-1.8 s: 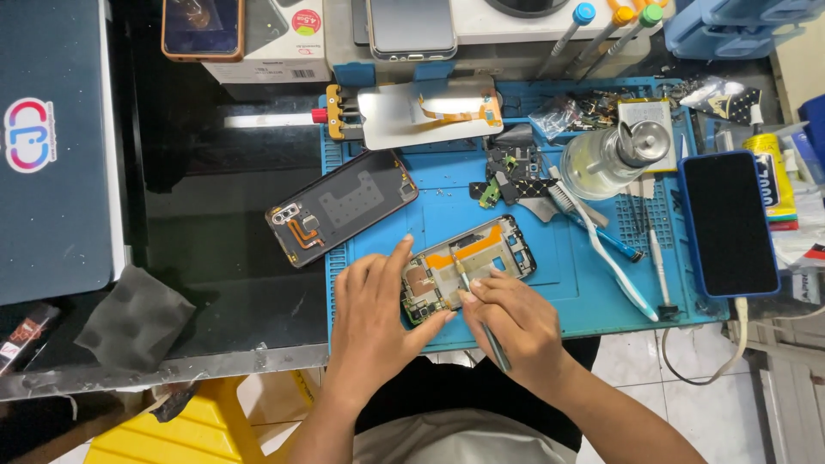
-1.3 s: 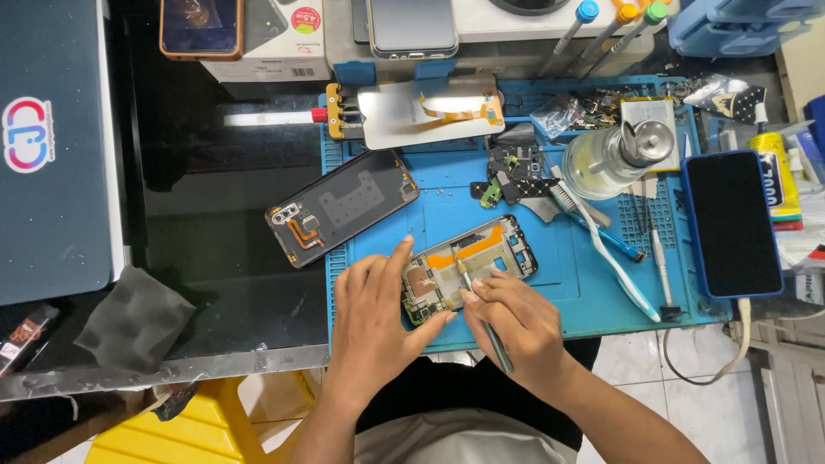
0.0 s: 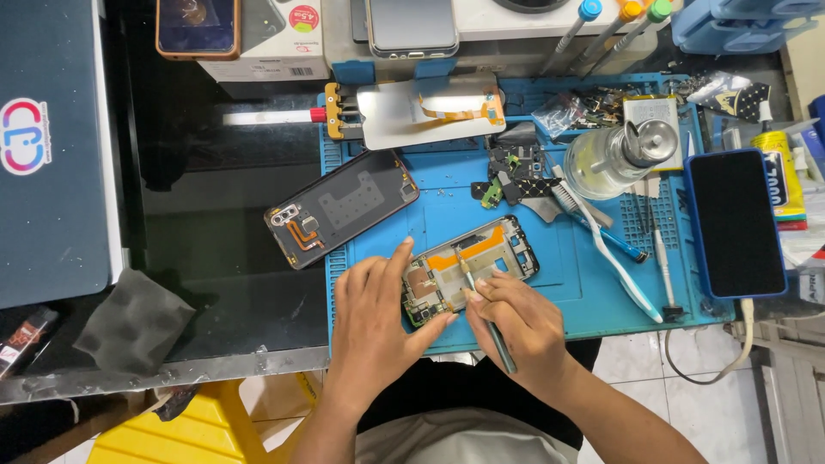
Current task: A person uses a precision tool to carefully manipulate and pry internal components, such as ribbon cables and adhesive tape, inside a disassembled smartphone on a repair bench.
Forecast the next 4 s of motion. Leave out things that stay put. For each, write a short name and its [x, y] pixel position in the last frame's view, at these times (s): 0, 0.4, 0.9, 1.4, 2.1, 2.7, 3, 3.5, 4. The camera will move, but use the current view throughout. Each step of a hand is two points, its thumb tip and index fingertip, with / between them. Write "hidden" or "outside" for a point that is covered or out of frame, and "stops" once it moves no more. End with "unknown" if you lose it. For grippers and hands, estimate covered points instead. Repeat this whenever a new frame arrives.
metal precision knife: [485, 316] [487, 317] [487, 318] [500, 309] [493, 313] [487, 315] stops

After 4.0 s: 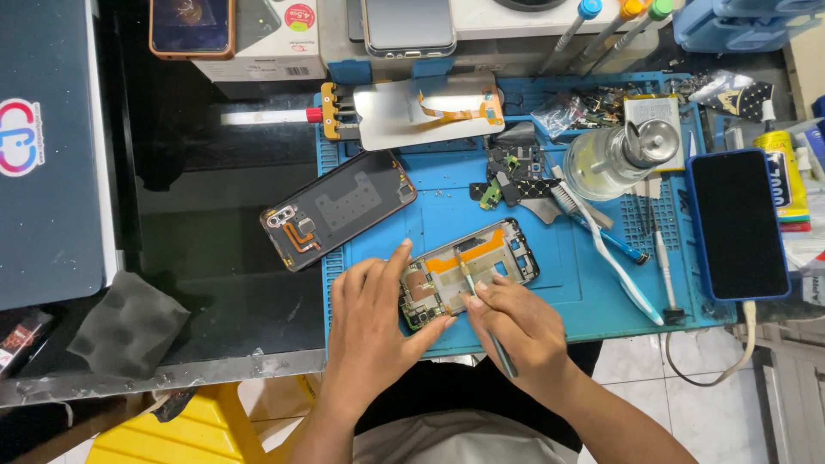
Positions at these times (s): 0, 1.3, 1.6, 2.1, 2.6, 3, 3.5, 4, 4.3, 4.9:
metal precision knife: [485, 320] [490, 320] [496, 318] [488, 319] [490, 319] [501, 316] stops

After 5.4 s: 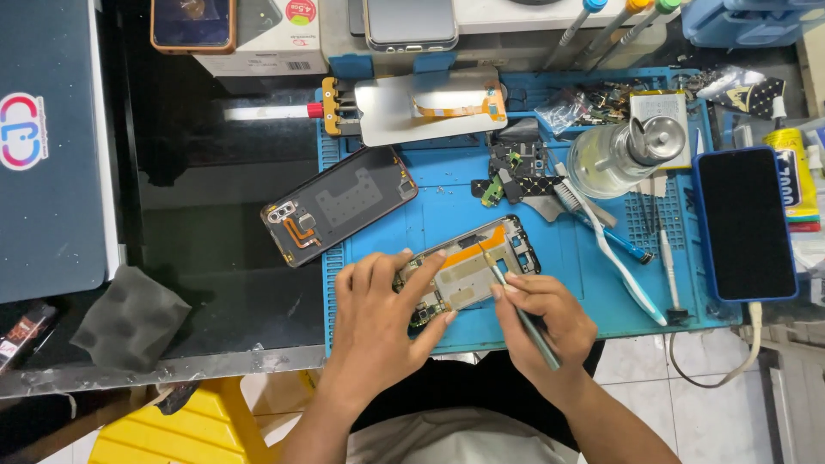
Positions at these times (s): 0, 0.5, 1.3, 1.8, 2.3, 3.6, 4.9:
metal precision knife: [520, 309] [521, 313] [507, 313] stops
left hand: [450, 314]/[438, 259] [472, 311]/[454, 262] [472, 304]/[441, 261] stops
right hand: [493, 293]/[510, 300] [493, 294]/[508, 300] [479, 301]/[497, 300] [472, 302]/[484, 298] [475, 298]/[486, 298] [484, 314]/[495, 316] [485, 315]/[492, 315]

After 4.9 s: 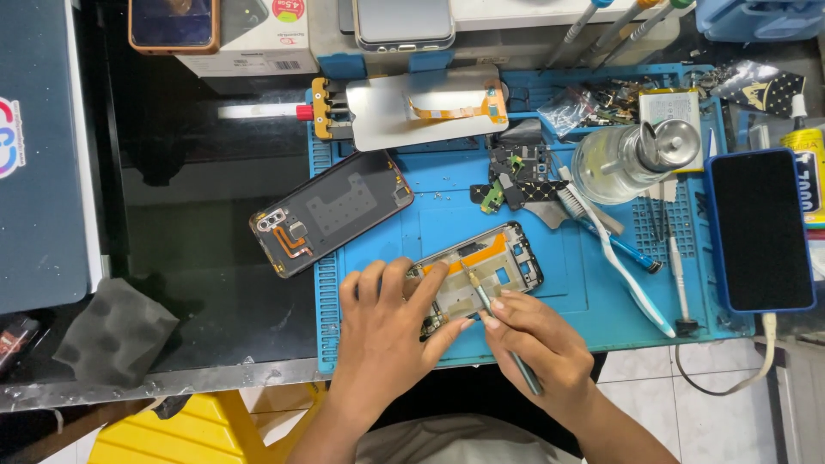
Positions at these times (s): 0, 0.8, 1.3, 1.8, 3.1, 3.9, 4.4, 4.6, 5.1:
left hand: [467, 317]/[440, 271] [466, 318]/[439, 273] [465, 318]/[438, 272] [465, 318]/[439, 270] [466, 319]/[456, 275] [466, 320]/[455, 276] [466, 320]/[457, 276] [466, 320]/[459, 274] [467, 321]/[444, 260]

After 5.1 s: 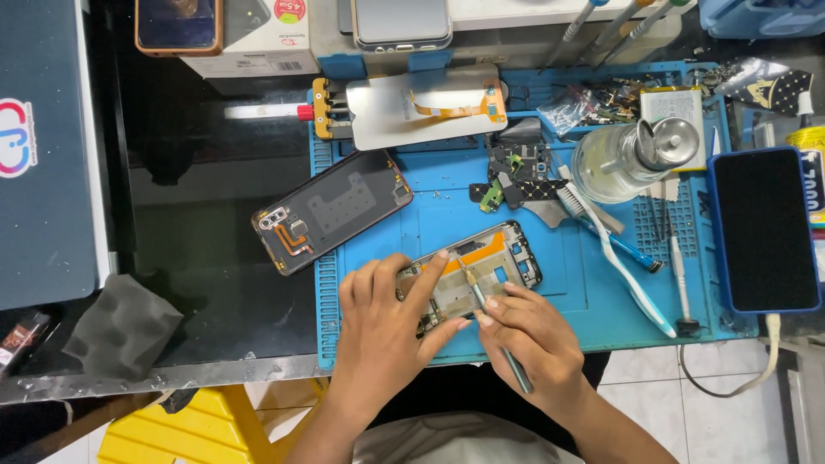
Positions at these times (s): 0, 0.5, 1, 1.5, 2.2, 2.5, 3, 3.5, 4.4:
left hand: [465, 319]/[441, 258] [460, 313]/[467, 275] [458, 312]/[469, 274] [458, 313]/[469, 273] [459, 314]/[470, 273] [457, 314]/[473, 270] [460, 313]/[463, 270] [459, 312]/[466, 271] [458, 314]/[470, 268]

